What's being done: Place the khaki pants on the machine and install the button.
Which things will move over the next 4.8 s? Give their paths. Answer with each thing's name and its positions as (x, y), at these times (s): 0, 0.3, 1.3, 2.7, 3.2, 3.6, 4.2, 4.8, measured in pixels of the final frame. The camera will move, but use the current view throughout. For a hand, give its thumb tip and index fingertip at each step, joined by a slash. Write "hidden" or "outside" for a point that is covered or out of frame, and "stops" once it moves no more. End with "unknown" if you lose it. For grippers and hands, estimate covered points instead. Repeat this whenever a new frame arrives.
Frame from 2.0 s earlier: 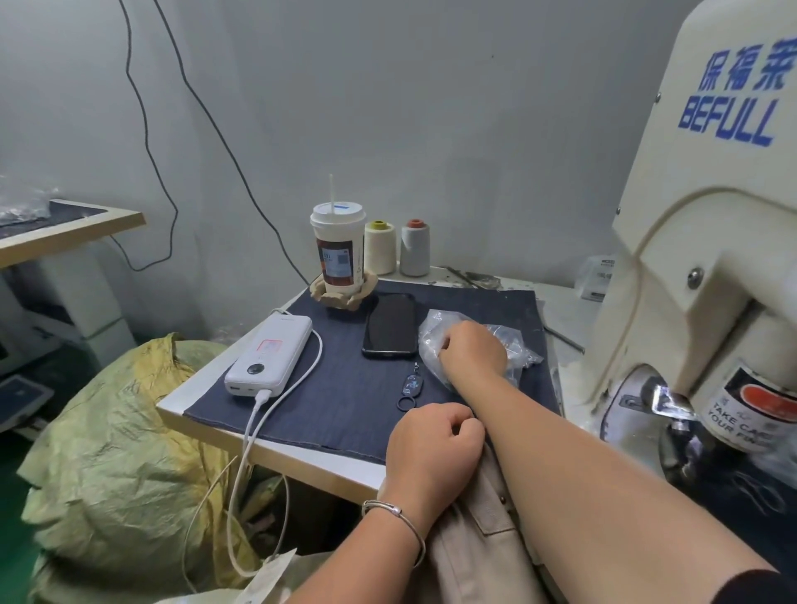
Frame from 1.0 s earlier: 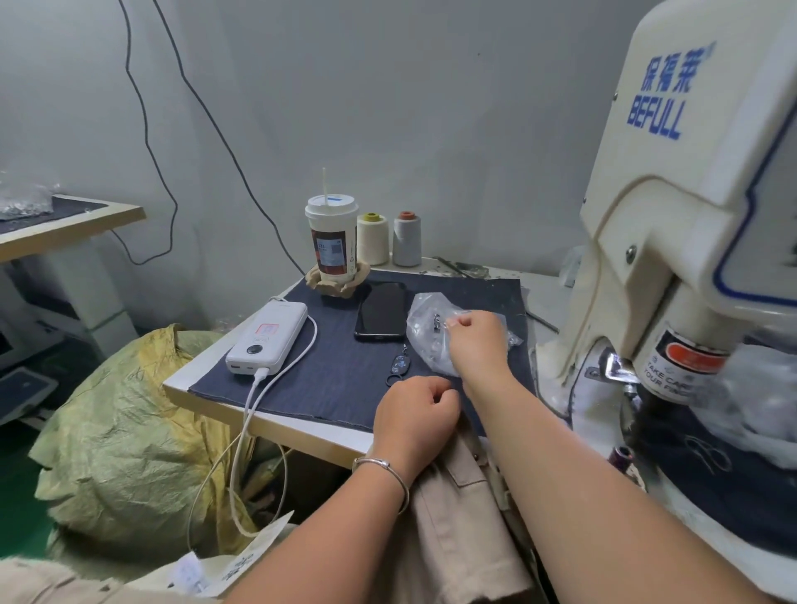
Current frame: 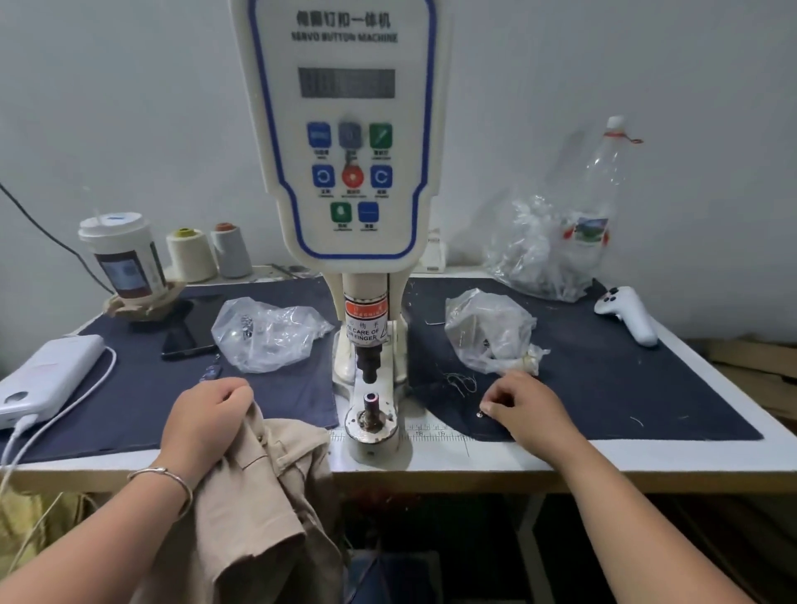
khaki pants: (255, 511) (253, 512) (255, 522) outside outside (381, 533) (376, 503) (376, 504)
small metal button rivet: (479, 415) (478, 416) (369, 388) hidden hidden hidden hidden hidden
left hand: (237, 393)/(235, 415) (237, 393)/(238, 416) (237, 391)/(228, 414) (333, 477)/(367, 482) (355, 497)/(341, 504) (334, 449)/(321, 454) (340, 408)/(328, 419) (334, 406)/(326, 418)
right hand: (478, 400)/(478, 410) (473, 407)/(476, 411) (369, 391)/(372, 390) (361, 546)/(352, 522) (460, 464)/(462, 481) (415, 417)/(426, 446) (408, 389)/(418, 408) (410, 389)/(418, 405)

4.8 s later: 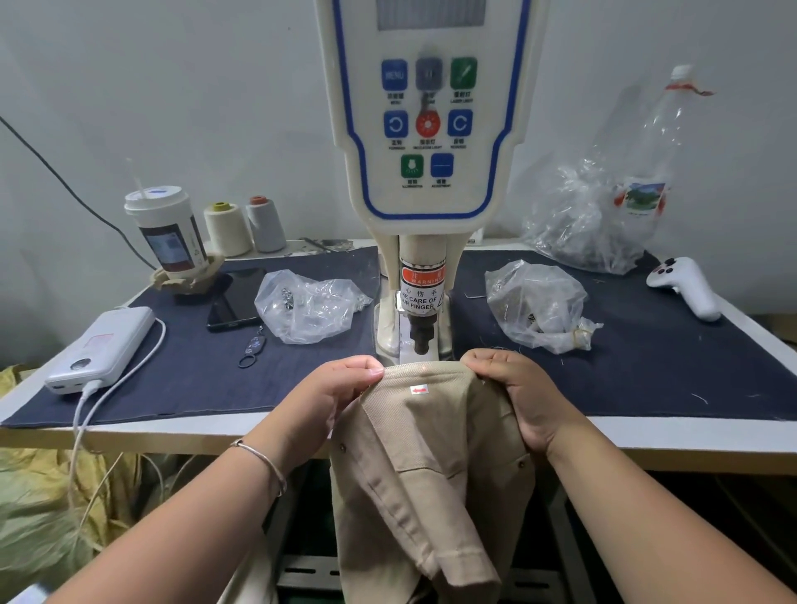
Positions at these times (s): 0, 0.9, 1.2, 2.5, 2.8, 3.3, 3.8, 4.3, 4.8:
khaki pants: (430, 473) (429, 480) (429, 477) (437, 549) (412, 554) outside outside outside (428, 591)
left hand: (385, 376)/(378, 388) (386, 375)/(380, 390) (386, 374)/(380, 391) (378, 439)/(359, 445) (289, 451)/(283, 465) outside/(477, 592) (453, 557)/(456, 564) (435, 533)/(466, 521) (416, 477)/(417, 476)
right hand: (460, 361)/(470, 378) (461, 363)/(467, 374) (462, 363)/(464, 376) (493, 470)/(518, 472) (501, 489)/(513, 450) (442, 506)/(375, 453) (424, 461)/(371, 428) (445, 445)/(400, 415) (470, 528)/(411, 451)

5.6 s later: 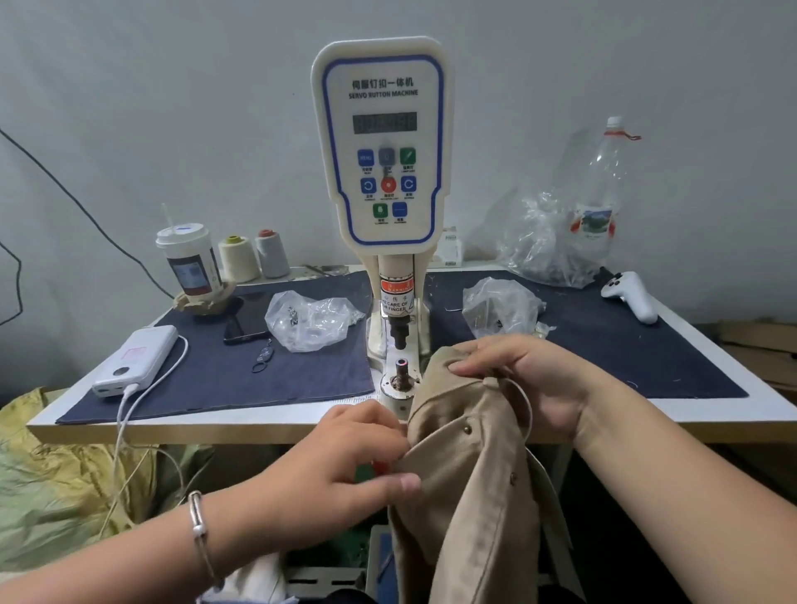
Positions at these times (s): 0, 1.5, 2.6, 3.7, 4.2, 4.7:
khaki pants: (467, 486) (316, 434) (315, 443) stops
small metal button cap: hidden hidden (496, 321) (405, 349) (405, 346) hidden
left hand: (424, 481)/(394, 484) (317, 352)/(324, 364) (317, 352)/(323, 363) (316, 353)/(324, 361) (315, 353)/(318, 366) (312, 355)/(310, 372)
right hand: (451, 383)/(434, 376) (496, 324)/(494, 334) (500, 320)/(506, 330) (401, 353)/(402, 361) (407, 350)/(401, 354) (327, 376)/(319, 376)

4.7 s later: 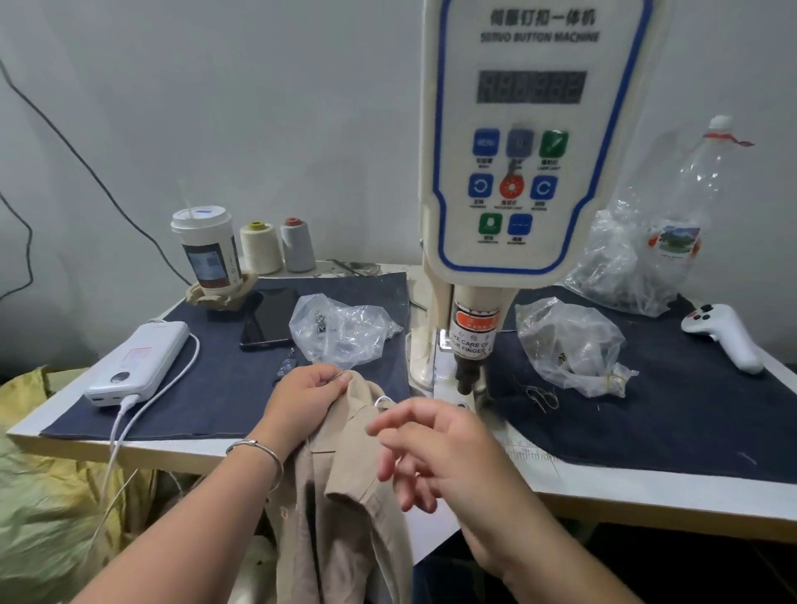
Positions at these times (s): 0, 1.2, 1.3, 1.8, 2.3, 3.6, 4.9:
small metal button rivet: hidden hidden hidden hidden hidden (599, 440) (489, 405)
left hand: (345, 377)/(341, 398) (340, 378)/(354, 383) (339, 379)/(353, 382) (337, 382)/(352, 382) (337, 384)/(351, 384) (348, 376)/(350, 399) (348, 373)/(355, 393)
right hand: (381, 435)/(369, 433) (326, 334)/(322, 329) (327, 330)/(326, 325) (319, 333)/(311, 326) (322, 326)/(319, 325) (599, 440)/(614, 449) (491, 406)/(495, 405)

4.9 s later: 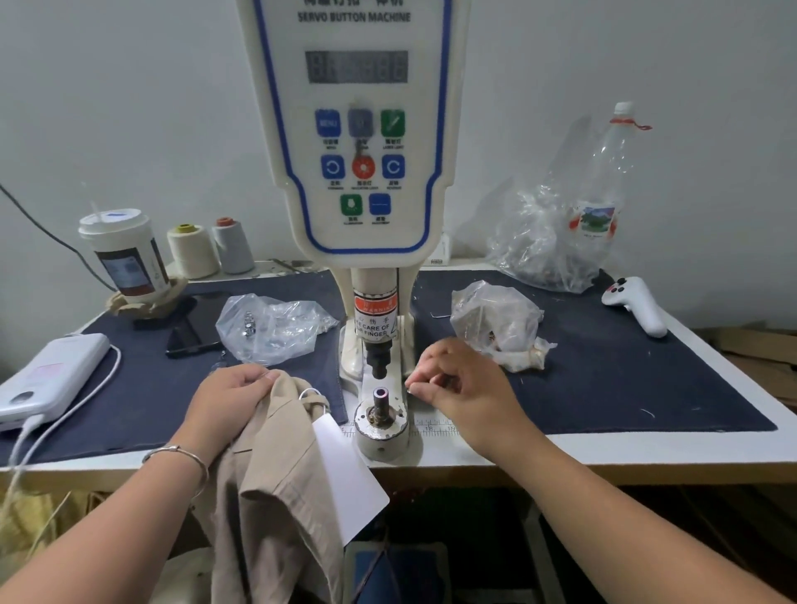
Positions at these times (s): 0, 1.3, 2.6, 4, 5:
khaki pants: (274, 492) (279, 550) (393, 520) (394, 503) (395, 498)
left hand: (276, 370)/(283, 389) (310, 426)/(303, 450) (345, 410)/(329, 429) (355, 395)/(349, 411) (352, 396)/(345, 414)
right hand: (409, 388)/(413, 387) (401, 426)/(390, 419) (418, 406)/(428, 416) (426, 390)/(438, 401) (427, 395)/(437, 404)

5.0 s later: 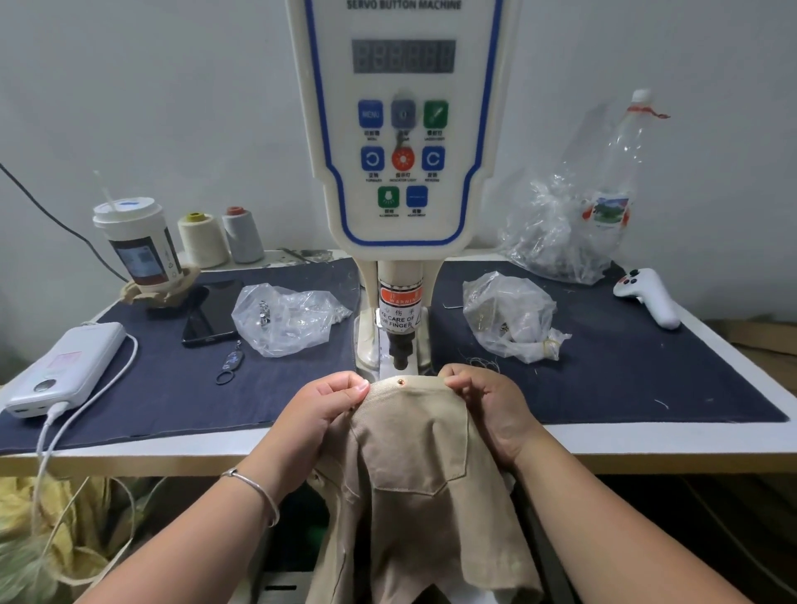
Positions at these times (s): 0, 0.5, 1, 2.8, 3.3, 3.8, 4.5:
khaki pants: (417, 486) (481, 574) outside hidden hidden hidden hidden
left hand: (371, 386)/(364, 404) (394, 465)/(392, 475) outside unknown
right hand: (445, 386)/(455, 395) (485, 421)/(502, 430) (679, 362)/(751, 445) unknown

